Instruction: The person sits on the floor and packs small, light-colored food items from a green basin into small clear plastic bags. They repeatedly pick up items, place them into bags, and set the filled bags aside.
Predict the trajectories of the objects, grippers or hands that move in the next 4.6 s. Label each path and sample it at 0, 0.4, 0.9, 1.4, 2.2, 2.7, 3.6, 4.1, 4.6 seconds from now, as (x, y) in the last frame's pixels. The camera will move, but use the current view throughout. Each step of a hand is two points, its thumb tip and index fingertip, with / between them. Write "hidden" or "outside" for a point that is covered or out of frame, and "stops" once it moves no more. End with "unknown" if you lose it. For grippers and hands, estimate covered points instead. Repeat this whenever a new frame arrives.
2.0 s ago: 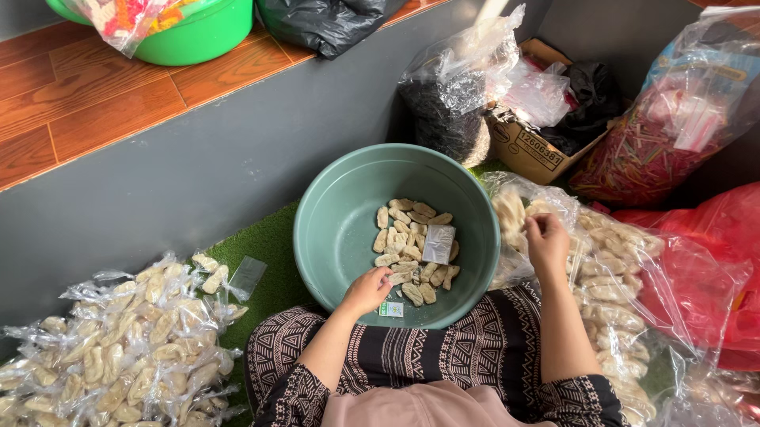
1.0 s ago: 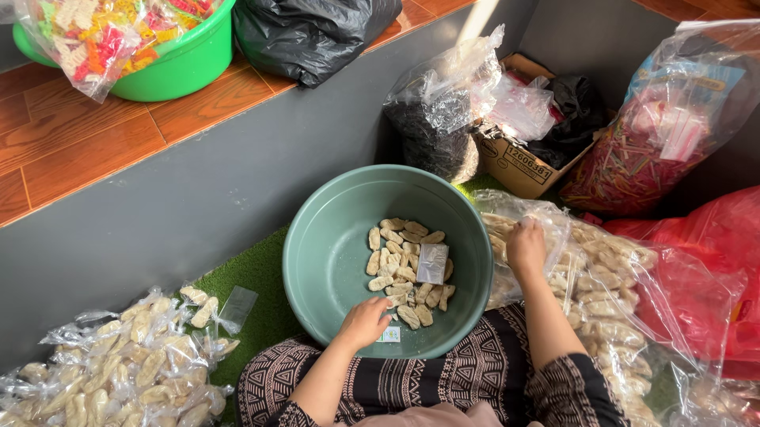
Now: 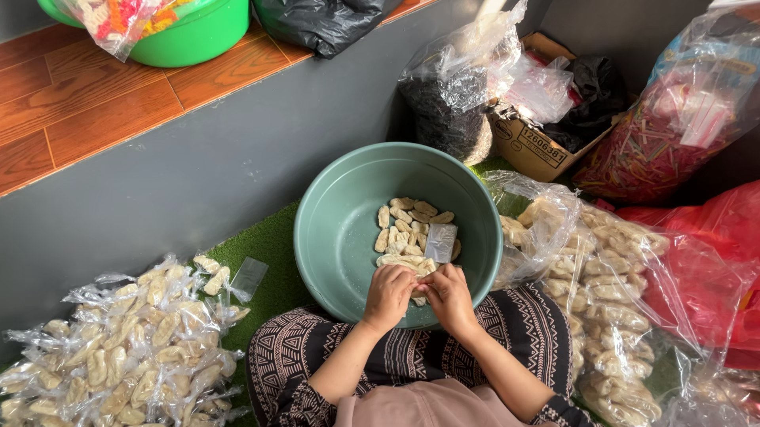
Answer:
clear packet of pale crackers: (419, 280) (409, 286) (416, 296) (403, 307) (406, 267) (397, 279) (390, 273) (521, 229) hidden
left hand: (416, 282)/(411, 283) (406, 287)/(404, 288) (417, 288)/(420, 287) (402, 287)/(405, 290) (362, 247)/(379, 242) (396, 282)/(398, 259) (372, 256)/(365, 247) (344, 245)/(344, 235) (355, 245)/(355, 235)
right hand: (420, 288)/(423, 283) (403, 306)/(415, 295) (418, 305)/(431, 294) (417, 313)/(422, 302) (443, 250)/(443, 257) (422, 261)/(420, 261) (393, 305)/(395, 265) (526, 248)/(531, 239) (746, 404)/outside

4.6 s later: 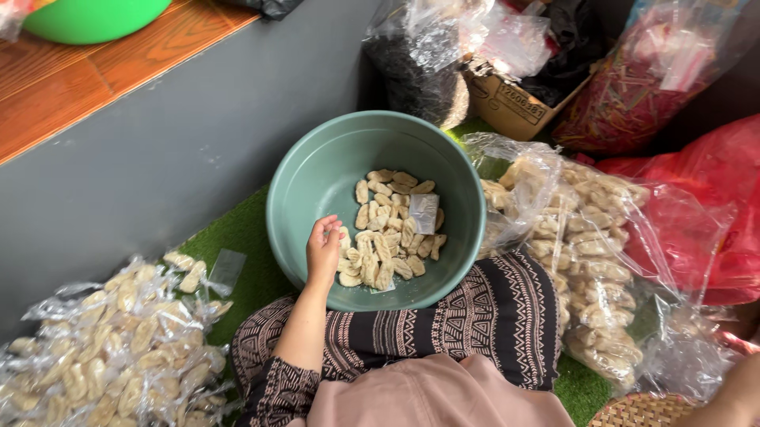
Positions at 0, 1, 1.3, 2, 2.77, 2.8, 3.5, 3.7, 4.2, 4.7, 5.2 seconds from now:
clear packet of pale crackers: (495, 196) (497, 172) (503, 189) (414, 263) (402, 277) (405, 280) (400, 345) (412, 346) (422, 339) (421, 282) (400, 271)
left hand: (337, 228)/(336, 218) (344, 235)/(342, 228) (365, 237)/(364, 221) (406, 246)/(403, 247) (397, 246)/(395, 247) (399, 249)/(398, 250) (386, 311)/(391, 313) (397, 340)/(407, 337) (402, 377)/(409, 367) (410, 293)/(408, 286) (392, 262)/(393, 254)
right hand: (732, 352)/outside (514, 174)/(512, 186) (521, 196)/(524, 194) (417, 249)/(416, 237) (413, 256)/(414, 234) (416, 256)/(416, 233) (428, 329)/(422, 297) (431, 347)/(432, 314) (437, 366)/(462, 351) (420, 323)/(418, 310) (404, 260)/(415, 260)

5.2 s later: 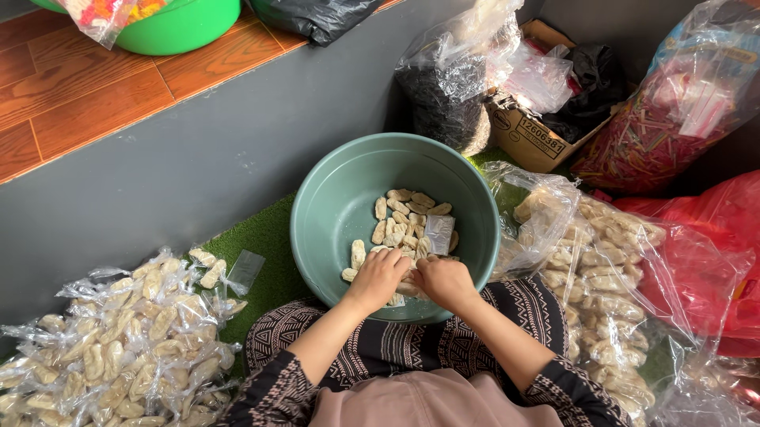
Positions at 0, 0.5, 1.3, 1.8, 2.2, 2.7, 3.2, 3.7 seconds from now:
clear packet of pale crackers: (410, 282) (402, 274) (393, 245) (403, 251) (406, 255) (400, 251) (406, 261) (404, 247)
left hand: (402, 274)/(404, 266) (397, 254)/(401, 257) (366, 238)/(367, 231) (389, 251)/(389, 251) (399, 263)/(395, 259) (398, 264)/(392, 251) (395, 262)/(394, 261) (386, 244)/(381, 242)
right hand: (415, 273)/(425, 274) (407, 267)/(412, 267) (420, 240)/(428, 232) (414, 245)/(427, 243) (420, 246)/(425, 244) (411, 253)/(416, 251) (424, 247)/(427, 243) (437, 233)/(436, 235)

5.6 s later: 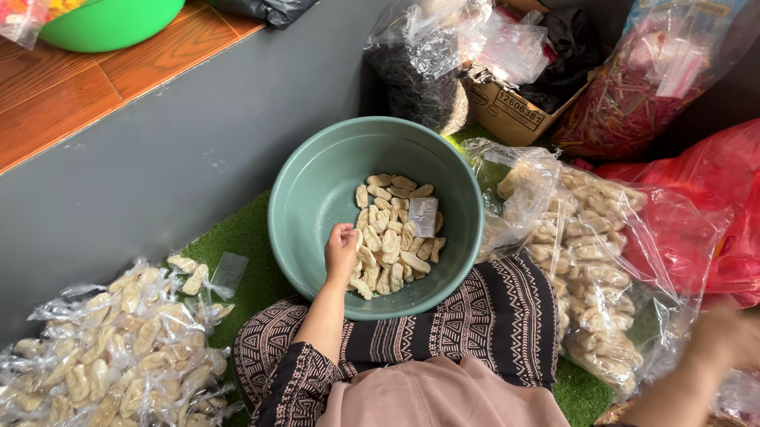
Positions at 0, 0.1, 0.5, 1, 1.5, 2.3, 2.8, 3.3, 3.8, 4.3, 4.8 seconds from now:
clear packet of pale crackers: (515, 181) (515, 181) (510, 178) (504, 174) (498, 171) (416, 254) (397, 265) (387, 274) (387, 283) (390, 285) (395, 279)
left hand: (355, 231)/(353, 227) (354, 232)/(352, 228) (355, 235)/(353, 232) (359, 236)/(358, 233) (360, 237)/(360, 234) (404, 249)/(403, 226) (393, 249)/(392, 246) (392, 251)/(389, 249) (384, 244)/(384, 240) (385, 249)/(385, 239) (393, 256)/(393, 251)

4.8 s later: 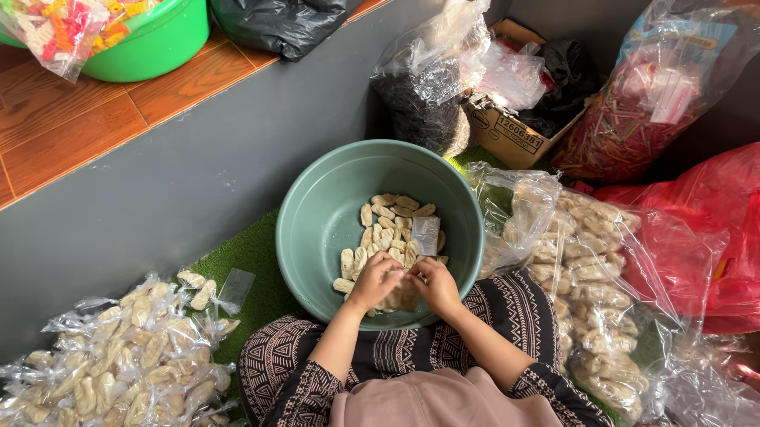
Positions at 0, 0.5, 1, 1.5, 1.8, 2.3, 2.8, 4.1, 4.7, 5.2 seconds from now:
clear packet of pale crackers: (401, 294) (394, 299) (403, 297) (410, 296) (412, 318) (419, 306) (407, 342) (366, 260) (419, 228) hidden
left hand: (399, 272)/(399, 267) (396, 264)/(394, 265) (403, 287)/(404, 281) (399, 288)/(410, 281) (396, 296)/(405, 289) (409, 305)/(415, 301) (392, 331)/(396, 334) (366, 256)/(370, 252) (352, 254)/(346, 240) (238, 266)/(225, 264)
right hand: (408, 279)/(413, 276) (397, 290)/(401, 293) (412, 284)/(414, 278) (417, 288)/(414, 284) (413, 292)/(414, 286) (427, 297)/(427, 294) (433, 349)/(424, 337) (388, 290)/(381, 257) (455, 231)/(445, 222) unknown

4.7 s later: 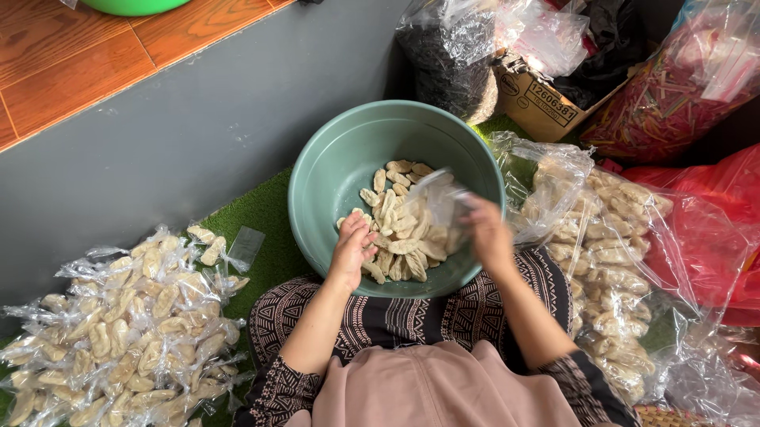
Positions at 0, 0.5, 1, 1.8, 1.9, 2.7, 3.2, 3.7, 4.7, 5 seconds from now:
small flat clear plastic bag: (245, 249) (250, 244) (250, 251) (350, 199) (381, 209) (405, 200) (397, 208) (376, 208) (379, 217) (381, 215)
left hand: (364, 226)/(358, 211) (246, 228)/(234, 225) (262, 266)/(251, 254) (341, 202)/(343, 204) (368, 208)/(369, 209) (402, 211)/(392, 199) (387, 207)/(388, 212) (373, 205)/(371, 197) (377, 201)/(391, 195) (374, 201)/(385, 195)

